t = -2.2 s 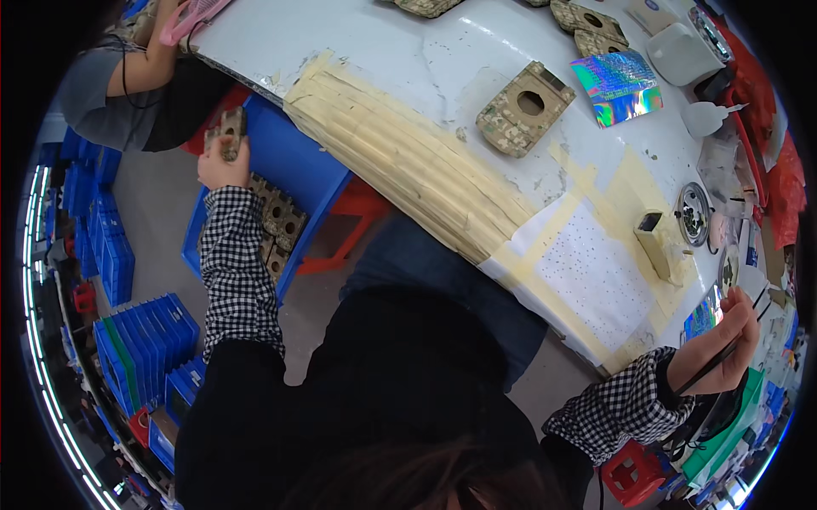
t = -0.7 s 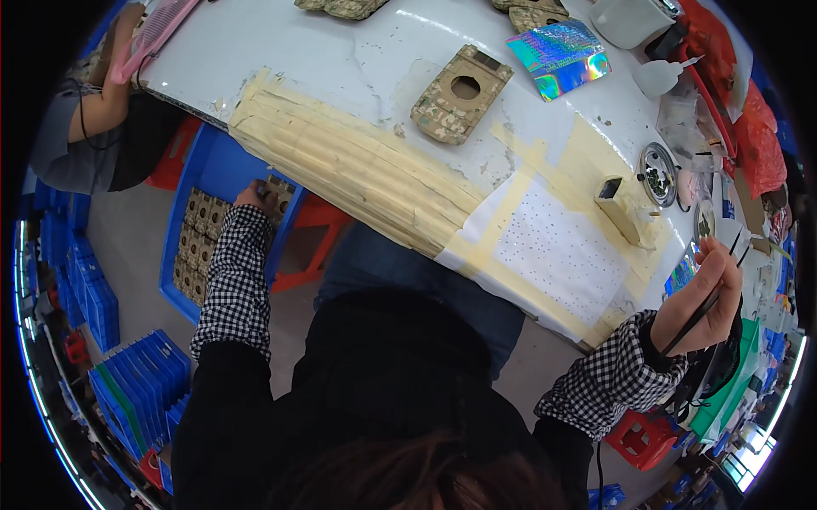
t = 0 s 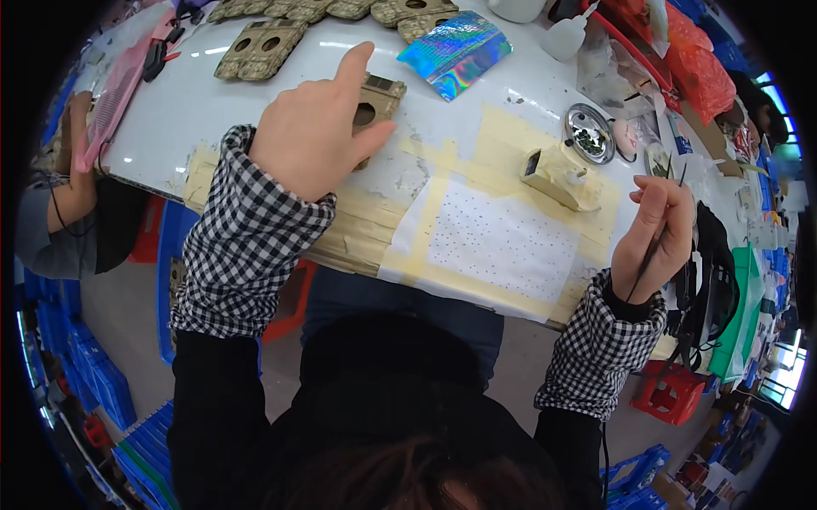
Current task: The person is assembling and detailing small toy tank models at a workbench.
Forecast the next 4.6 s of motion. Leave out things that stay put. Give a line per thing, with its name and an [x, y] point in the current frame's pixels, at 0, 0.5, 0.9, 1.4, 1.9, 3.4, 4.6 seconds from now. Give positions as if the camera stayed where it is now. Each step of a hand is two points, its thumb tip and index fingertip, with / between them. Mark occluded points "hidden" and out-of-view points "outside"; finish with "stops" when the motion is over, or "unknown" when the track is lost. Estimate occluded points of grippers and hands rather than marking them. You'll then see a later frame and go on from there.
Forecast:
camouflage toy tank hull: [374, 115] [439, 11] [487, 96] [517, 125] [529, 157] stops
black tweezers: [655, 238] [662, 230] [612, 210] [669, 242] [638, 227] [645, 232] [624, 230]
thin glue applicator needle: [578, 175] [578, 175] [599, 173] [630, 172] [589, 176] [617, 175] [581, 174]
left hand: [375, 124]/[364, 47] outside [511, 69]/[516, 79] [500, 83]/[528, 93] [526, 105]/[541, 113] [525, 107]/[531, 116] [525, 106]/[541, 120]
right hand: [655, 180]/[643, 184] [635, 174]/[644, 158] [584, 183]/[599, 167] [639, 183]/[657, 178] [596, 181]/[612, 174] [630, 178]/[638, 181] [583, 175]/[601, 178]

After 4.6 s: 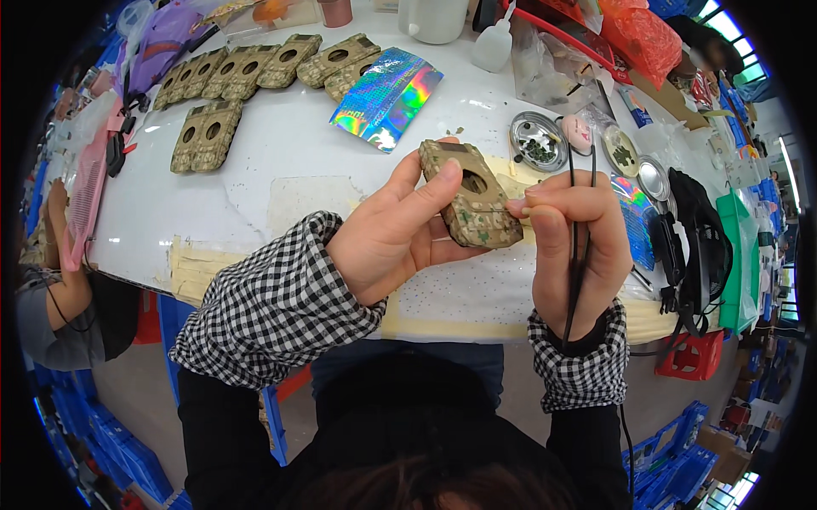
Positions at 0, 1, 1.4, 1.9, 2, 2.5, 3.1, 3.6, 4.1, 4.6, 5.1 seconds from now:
camouflage toy tank hull: [470, 194] [447, 156] [443, 164] [448, 162] [449, 160] [450, 159] [452, 162] [451, 162] [441, 162] [456, 183] [458, 186]
black tweezers: [577, 252] [590, 290] [529, 304] [527, 299] [531, 301] [546, 305] [513, 305] [512, 304] [572, 290] [581, 214] [564, 221]
thin glue applicator needle: [518, 210] [540, 198] [540, 198] [540, 198] [540, 198] [540, 198] [540, 198] [540, 198] [540, 198] hidden hidden
left hand: [448, 150]/[476, 150] [407, 121]/[457, 127] [406, 137]/[447, 124] [417, 127]/[453, 132] [418, 125]/[455, 132] [417, 123]/[457, 133] [421, 125]/[456, 131] [427, 127]/[456, 124] [418, 143]/[425, 118] [438, 190]/[435, 128] [449, 197]/[435, 134]
right hand: [524, 207]/[543, 205] [584, 310]/[598, 215] [486, 315]/[493, 284] [480, 303]/[492, 288] [487, 306]/[498, 293] [503, 307]/[518, 298] [464, 304]/[482, 296] [462, 305]/[481, 296] [533, 286]/[553, 277] [517, 214]/[534, 199] [497, 225]/[518, 211]

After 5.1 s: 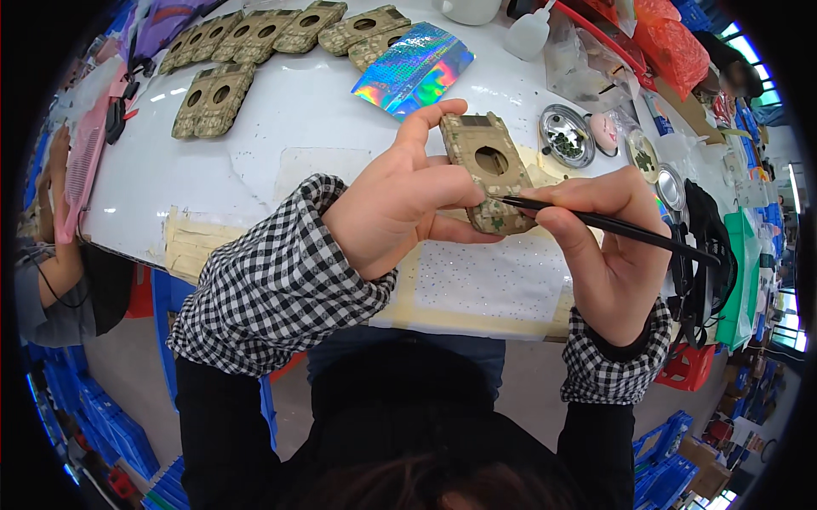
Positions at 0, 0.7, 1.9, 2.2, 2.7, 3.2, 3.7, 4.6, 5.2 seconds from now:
camouflage toy tank hull: [489, 172] hidden [487, 177] [488, 176] [488, 178] [489, 177] [488, 178] [492, 148] [496, 156]
black tweezers: [605, 223] [599, 222] [613, 225] [613, 227] [612, 227] [612, 226] [612, 228] [617, 223] [645, 245]
right hand: [536, 220]/[557, 206] [531, 223]/[554, 205] [549, 220]/[575, 201] [550, 219]/[576, 201] [550, 219]/[576, 201] [552, 223]/[580, 204] [553, 225]/[582, 205] [579, 211]/[598, 166] [596, 213]/[592, 183]

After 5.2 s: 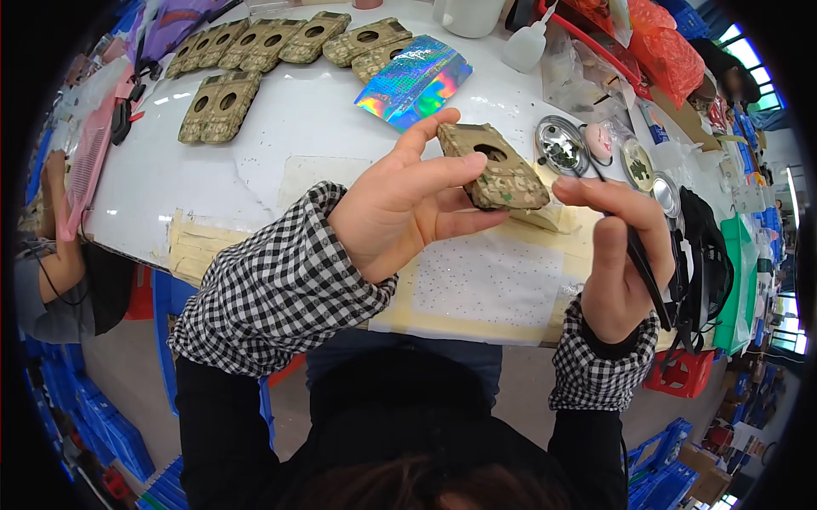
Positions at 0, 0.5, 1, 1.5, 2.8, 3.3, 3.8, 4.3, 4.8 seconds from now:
camouflage toy tank hull: [493, 166] [494, 170] [507, 197] [504, 195] [500, 196] [499, 195] [500, 196] [498, 198] [493, 190]
black tweezers: [634, 249] [605, 235] [643, 256] [653, 248] [566, 304] [565, 302] [565, 301] [578, 302] [611, 249]
thin glue applicator needle: hidden [568, 199] [585, 216] [598, 206] [568, 202] stops
left hand: [471, 152]/[470, 123] [469, 157]/[467, 126] [484, 176]/[489, 146] [483, 176]/[484, 140] [491, 195]/[482, 133] [489, 195]/[480, 130] [491, 196]/[481, 130] [487, 195]/[482, 137] [477, 188]/[473, 138]
right hand: [587, 219]/[583, 190] [576, 209]/[587, 199] [595, 218]/[613, 203] [625, 206]/[627, 203] [514, 282]/[533, 247] [514, 279]/[531, 244] [516, 279]/[533, 243] [525, 286]/[552, 246] [587, 208]/[599, 194]

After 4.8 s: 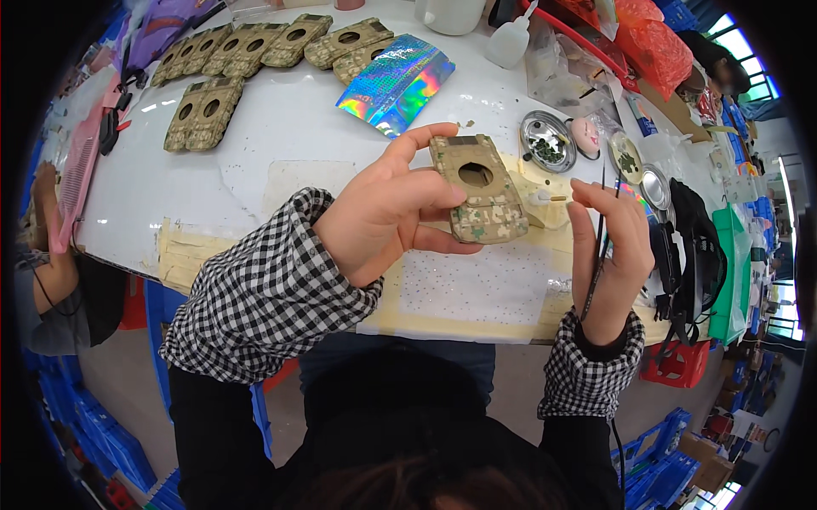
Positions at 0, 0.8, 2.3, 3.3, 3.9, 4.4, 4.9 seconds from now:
black tweezers: [600, 245] [603, 246] [611, 236] [590, 239] [591, 238] [586, 232] [573, 314]
thin glue applicator needle: [554, 199] [562, 197] [572, 193] [528, 202] [530, 200] [556, 194] [550, 205]
left hand: [460, 188]/[457, 137] [463, 194]/[461, 140] [447, 168]/[457, 145] [458, 181]/[472, 157] [458, 182]/[472, 156] [448, 174]/[460, 140] [446, 157]/[461, 128]
right hand: [574, 204]/[587, 190] [578, 200]/[589, 191] [591, 187]/[603, 189] [552, 196]/[548, 188] [558, 194]/[554, 186] [566, 190]/[580, 184] [545, 316]/[563, 272]

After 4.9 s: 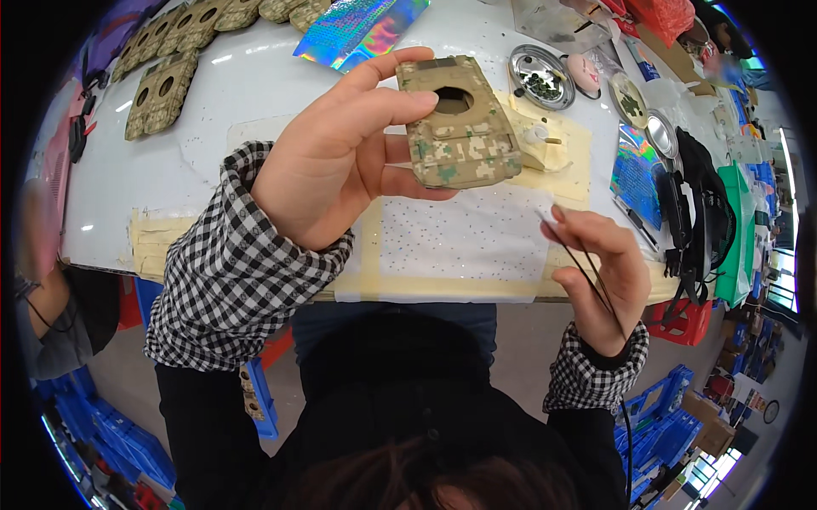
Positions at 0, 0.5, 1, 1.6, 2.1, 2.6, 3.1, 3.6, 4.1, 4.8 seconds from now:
camouflage toy tank hull: [458, 122] [463, 127] [465, 130] stops
black tweezers: [583, 270] [554, 264] [551, 261] [550, 262] [551, 261] [551, 262] [585, 243] [614, 174] [605, 174] [602, 175]
left hand: [415, 86]/[436, 58] [422, 91]/[441, 59] [426, 93]/[443, 62] [424, 93]/[441, 62] [423, 94]/[443, 64] [424, 93]/[442, 65] [424, 99]/[440, 66] [431, 102]/[443, 78] [441, 124]/[446, 83] [440, 125]/[445, 85]
right hand: [551, 273]/[569, 220] [507, 271]/[512, 264] [503, 266]/[510, 260] [503, 266]/[510, 262] [505, 264]/[511, 261] [504, 266]/[512, 262] [559, 237]/[561, 236] [556, 165]/[553, 148] [539, 166]/[541, 149] [529, 171]/[536, 147]

